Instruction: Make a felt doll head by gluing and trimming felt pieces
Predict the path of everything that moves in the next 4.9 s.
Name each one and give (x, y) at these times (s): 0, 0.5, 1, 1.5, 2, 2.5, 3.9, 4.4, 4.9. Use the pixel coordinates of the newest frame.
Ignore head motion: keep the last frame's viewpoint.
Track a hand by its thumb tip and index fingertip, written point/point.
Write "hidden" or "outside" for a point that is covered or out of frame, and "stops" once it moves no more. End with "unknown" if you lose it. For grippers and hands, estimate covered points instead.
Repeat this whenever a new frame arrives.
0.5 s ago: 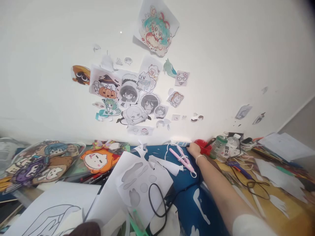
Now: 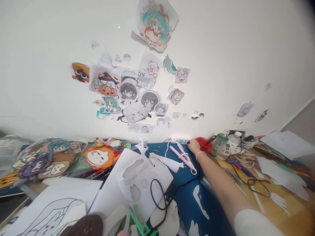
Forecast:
pink hot glue gun: hidden hidden outside outside (200, 205) (216, 184) (167, 184) (151, 198) (150, 199)
right hand: (187, 145)/(189, 144) (184, 153)/(184, 151) unknown

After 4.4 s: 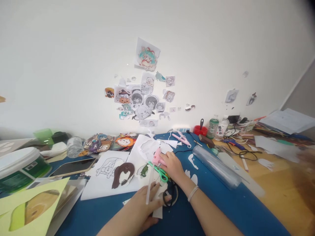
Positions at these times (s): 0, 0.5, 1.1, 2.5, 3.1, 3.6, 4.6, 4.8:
brown felt bangs piece: (127, 169) (127, 169) (127, 169) (128, 169) (128, 170) (128, 170) (132, 170) (134, 170)
white felt scraps: (153, 195) (145, 196) stops

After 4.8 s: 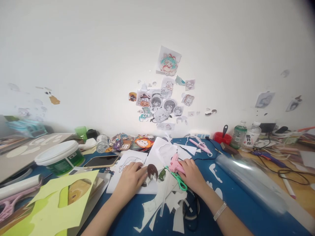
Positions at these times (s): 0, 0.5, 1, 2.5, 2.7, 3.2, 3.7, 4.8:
brown felt bangs piece: (153, 171) (164, 173) stops
long brown felt hair piece: hidden hidden hidden (138, 174) (138, 173) (135, 170) (159, 180) (158, 183)
cream felt face piece: (147, 175) (147, 175) (147, 175) (147, 175) (147, 175) (147, 175) (147, 175) (144, 166)
left hand: (145, 174)/(148, 169) (149, 181)/(148, 166) (147, 182)/(146, 166) (142, 181)/(141, 172) (137, 179)/(134, 174) (135, 174)/(136, 169) (151, 183)/(155, 180) (142, 172)/(140, 166)

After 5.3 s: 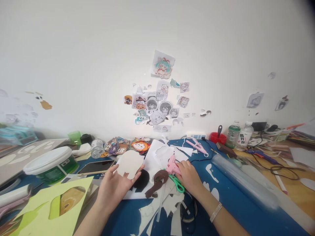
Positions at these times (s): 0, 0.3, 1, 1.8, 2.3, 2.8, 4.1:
pink hot glue gun: (172, 165) (174, 160) (176, 156) (176, 157) stops
cream felt face piece: (130, 164) (126, 162) (139, 177) (142, 181) (141, 183) (139, 185) (142, 187)
left hand: (124, 164)/(130, 154) (121, 163)/(125, 152) (141, 185)/(138, 166) (136, 192)/(141, 169) (135, 197)/(143, 174) (131, 197)/(140, 172) (137, 203)/(148, 176)
right hand: (177, 171)/(176, 166) (180, 167)/(178, 160) (182, 164)/(180, 157) stops

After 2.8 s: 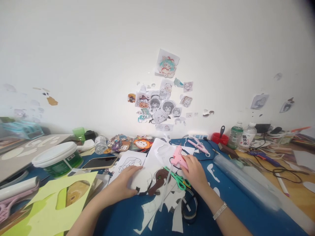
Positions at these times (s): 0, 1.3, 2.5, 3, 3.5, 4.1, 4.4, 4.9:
pink hot glue gun: (178, 157) (177, 158) (202, 157) (179, 187) (169, 198) (168, 199) stops
left hand: (134, 192)/(142, 169) (139, 198)/(150, 173) (140, 194)/(147, 173) (147, 171)/(150, 178) (151, 174)/(152, 183) (150, 176)/(151, 182) (150, 176)/(151, 184) (149, 177)/(148, 184)
right hand: (184, 164)/(182, 157) (184, 164)/(181, 157) (203, 151)/(197, 158) (174, 185)/(174, 182) (173, 191)/(169, 190) (174, 191)/(169, 191) (173, 190)/(168, 190) (172, 192)/(168, 194)

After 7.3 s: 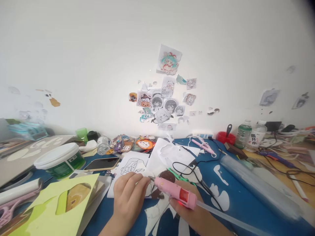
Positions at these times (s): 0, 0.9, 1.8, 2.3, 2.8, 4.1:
pink hot glue gun: (175, 191) (171, 188) (172, 188) (171, 188) (170, 191) (181, 177)
left hand: (145, 179)/(148, 180) (152, 184)/(155, 181) (150, 179)/(151, 178) (150, 181)/(153, 179) (149, 180)/(152, 180) (141, 174)/(141, 184)
right hand: (171, 197)/(173, 201) (171, 194)/(168, 195) (171, 193)/(167, 194) (170, 194)/(168, 190) (165, 197)/(161, 197) (178, 179)/(182, 186)

